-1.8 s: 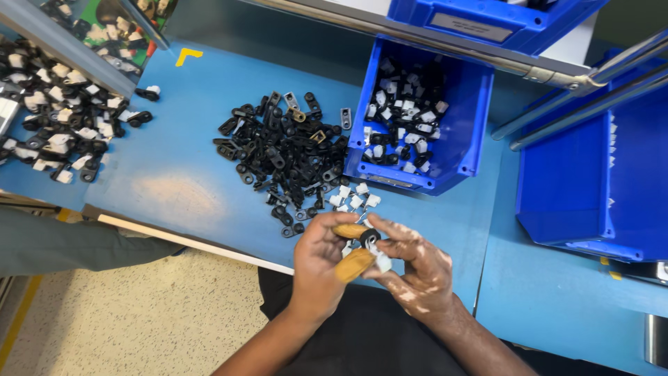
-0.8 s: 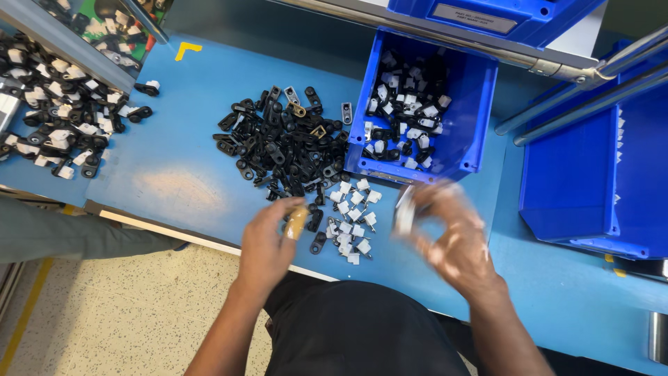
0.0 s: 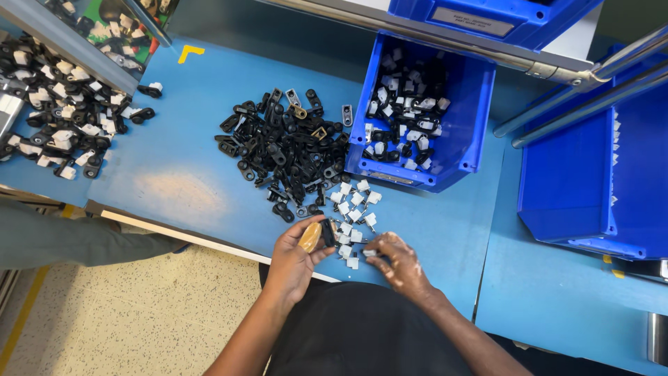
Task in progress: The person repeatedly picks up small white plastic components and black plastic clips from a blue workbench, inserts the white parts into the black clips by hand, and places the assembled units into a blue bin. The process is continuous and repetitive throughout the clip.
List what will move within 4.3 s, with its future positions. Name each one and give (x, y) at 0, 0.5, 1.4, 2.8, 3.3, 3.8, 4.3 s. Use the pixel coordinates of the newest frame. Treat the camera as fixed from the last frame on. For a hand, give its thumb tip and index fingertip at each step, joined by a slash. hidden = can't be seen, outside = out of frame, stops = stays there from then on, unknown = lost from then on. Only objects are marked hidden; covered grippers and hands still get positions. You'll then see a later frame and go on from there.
black plastic clip: (327, 233) (353, 243) (366, 237) (370, 251) (375, 247) (375, 242) (370, 243)
white plastic component: (369, 253) (373, 245) (376, 250) (372, 264) (373, 273) (378, 259) (379, 255)
left hand: (317, 238)/(322, 219) (345, 242)/(356, 245) (363, 248)/(358, 228) (365, 236)/(362, 223) (368, 239)/(361, 223) (365, 239)/(360, 211) (333, 239)/(336, 218)
right hand: (366, 260)/(366, 248) (373, 253)/(372, 237) (370, 263)/(380, 240) (370, 274)/(386, 251) (369, 272)/(380, 254) (374, 271)/(390, 250) (376, 261)/(387, 230)

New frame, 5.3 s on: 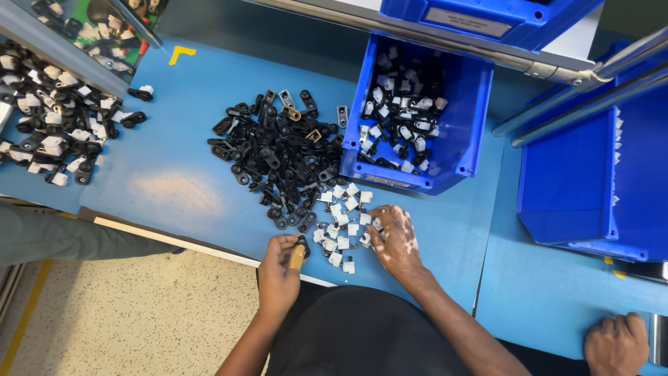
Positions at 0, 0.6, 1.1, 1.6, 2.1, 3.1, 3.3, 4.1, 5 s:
black plastic clip: (302, 247) (343, 246) (347, 250) (354, 263) (362, 260) (360, 262) (368, 258) (377, 258) (377, 249)
white plastic component: (377, 223) (368, 230) (368, 246) (367, 254) (374, 257) (371, 264) (380, 262) (397, 259) (378, 268)
left hand: (297, 256)/(296, 235) (332, 252)/(339, 228) (343, 249)/(354, 240) (350, 256)/(357, 245) (350, 274)/(356, 245) (357, 261)/(352, 241) (345, 273)/(348, 248) (363, 263)/(356, 248) (361, 251)/(363, 232)
right hand: (368, 228)/(371, 211) (371, 239)/(363, 225) (370, 251)/(370, 237) (373, 260)/(371, 246) (374, 276)/(381, 250) (362, 277)/(379, 258) (367, 276)/(387, 255) (375, 267)/(385, 258) (362, 278)/(383, 255)

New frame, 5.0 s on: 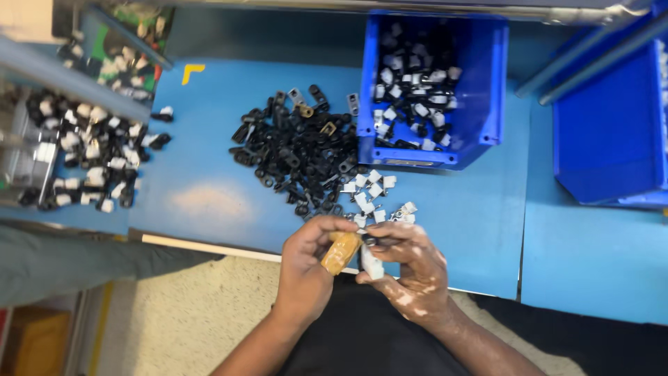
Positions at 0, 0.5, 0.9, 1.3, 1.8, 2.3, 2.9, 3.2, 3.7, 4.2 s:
black plastic clip: (367, 243) (354, 256) hidden hidden hidden hidden hidden hidden hidden hidden
white plastic component: (372, 262) (355, 271) hidden hidden hidden hidden hidden hidden hidden hidden
black plastic clip: hidden hidden hidden (311, 217) (326, 230) (334, 253) (348, 246) (355, 228) (346, 246) (351, 261)
white plastic component: hidden hidden hidden (399, 218) (400, 220) (344, 246) (360, 242) (363, 239) (355, 252) (378, 266)
left hand: (352, 248)/(350, 229) (327, 246)/(337, 223) (306, 242)/(306, 228) (306, 241)/(305, 228) (315, 251)/(315, 229) (331, 245)/(342, 238) (340, 256)/(339, 238) (348, 247)/(343, 213) (338, 258)/(328, 216) (329, 263)/(322, 238)
right hand: (358, 275)/(373, 248) (340, 294)/(369, 246) (393, 215)/(401, 186) (394, 228)/(398, 203) (400, 226)/(396, 216) (351, 256)/(345, 240) (360, 257)/(365, 230) (362, 253)/(371, 231) (345, 268)/(356, 246) (350, 273)/(369, 259)

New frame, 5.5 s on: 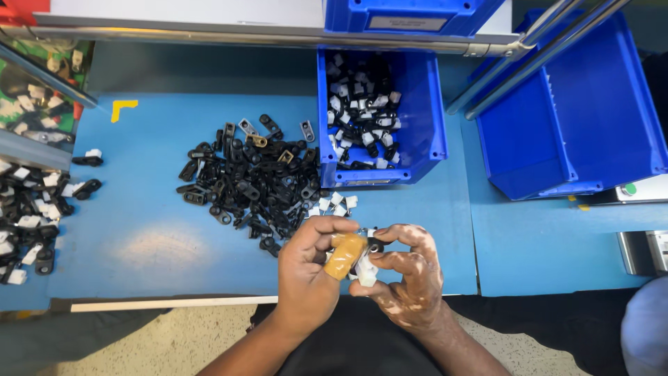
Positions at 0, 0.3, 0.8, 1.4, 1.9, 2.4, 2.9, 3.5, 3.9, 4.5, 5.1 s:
black plastic clip: (373, 248) (371, 250) (405, 264) hidden hidden hidden hidden hidden hidden hidden hidden
white plastic component: (365, 269) (363, 273) (418, 257) hidden hidden hidden hidden hidden hidden hidden hidden
black plastic clip: hidden hidden hidden (268, 243) (286, 261) (346, 266) (368, 285) (355, 275) (365, 265) (352, 259) (354, 267)
white plastic component: hidden hidden (364, 240) (374, 236) (369, 249) (360, 255) (365, 269) (366, 264) (379, 273) (374, 272) (354, 291)
left hand: (353, 247)/(351, 223) (344, 257)/(348, 234) (285, 251)/(292, 229) (276, 255)/(263, 236) (302, 263)/(298, 243) (335, 262)/(347, 244) (353, 287)/(352, 263) (349, 271)/(343, 251) (347, 283)/(347, 266) (341, 276)/(335, 260) (343, 268)/(343, 245)
right hand: (349, 291)/(379, 256) (347, 289)/(377, 256) (409, 245)/(383, 216) (370, 240)/(374, 227) (369, 262)/(370, 236) (365, 260)/(363, 244) (366, 272)/(365, 252) (358, 279)/(372, 256) (363, 281)/(380, 258) (357, 277)/(364, 262) (339, 303)/(366, 276)

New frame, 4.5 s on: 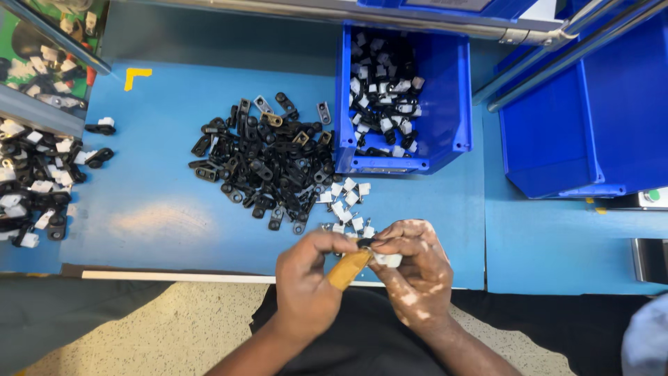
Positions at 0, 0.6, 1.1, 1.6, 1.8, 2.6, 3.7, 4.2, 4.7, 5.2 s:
white plastic component: (387, 259) (367, 277) (370, 270) hidden hidden hidden hidden hidden hidden hidden
black plastic clip: hidden hidden hidden hidden hidden (297, 221) (321, 239) (343, 244) (353, 247) (368, 257)
white plastic component: hidden hidden hidden hidden hidden hidden (347, 234) (383, 238) (373, 248) (371, 240)
small bunch of white components: hidden hidden hidden (420, 212) (433, 213) (374, 212) hidden hidden hidden hidden
left hand: (354, 261)/(349, 244) (358, 253)/(359, 229) (357, 240)/(355, 222) (286, 226)/(290, 208) (302, 234)/(294, 217) (295, 237)/(297, 214) (312, 249)/(322, 222) (334, 247)/(345, 229) (347, 238)/(357, 246) (358, 245)/(364, 230)
right hand: (369, 263)/(379, 248) (350, 289)/(381, 263) (356, 282)/(380, 256) (393, 196)/(415, 158) (411, 226)/(416, 215) (378, 217)/(383, 199) (349, 240)/(347, 230) (376, 253)/(374, 225) (376, 254)/(374, 240) (374, 247)/(374, 229)

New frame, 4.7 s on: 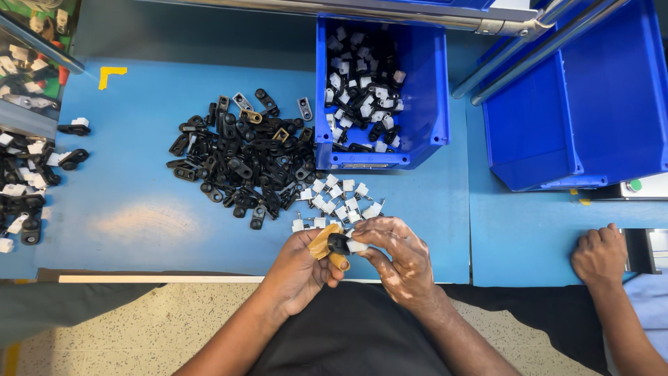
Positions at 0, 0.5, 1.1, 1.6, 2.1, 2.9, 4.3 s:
black plastic clip: (338, 243) (352, 254) (344, 228) (349, 246) (355, 245) (355, 250) hidden
white plastic component: (357, 244) (355, 237) (352, 239) (361, 244) (382, 252) (339, 272) hidden
left hand: (332, 235)/(343, 242) (341, 242)/(348, 227) (342, 245)/(340, 224) (341, 248)/(336, 227) (335, 251)/(327, 232) (337, 252)/(333, 229) (269, 211)/(271, 199)
right hand: (360, 251)/(357, 237) (358, 244)/(357, 226) (343, 258)/(357, 231) (350, 259)/(364, 237) (359, 260)/(368, 245) (332, 279)/(352, 259) (335, 236)/(335, 221)

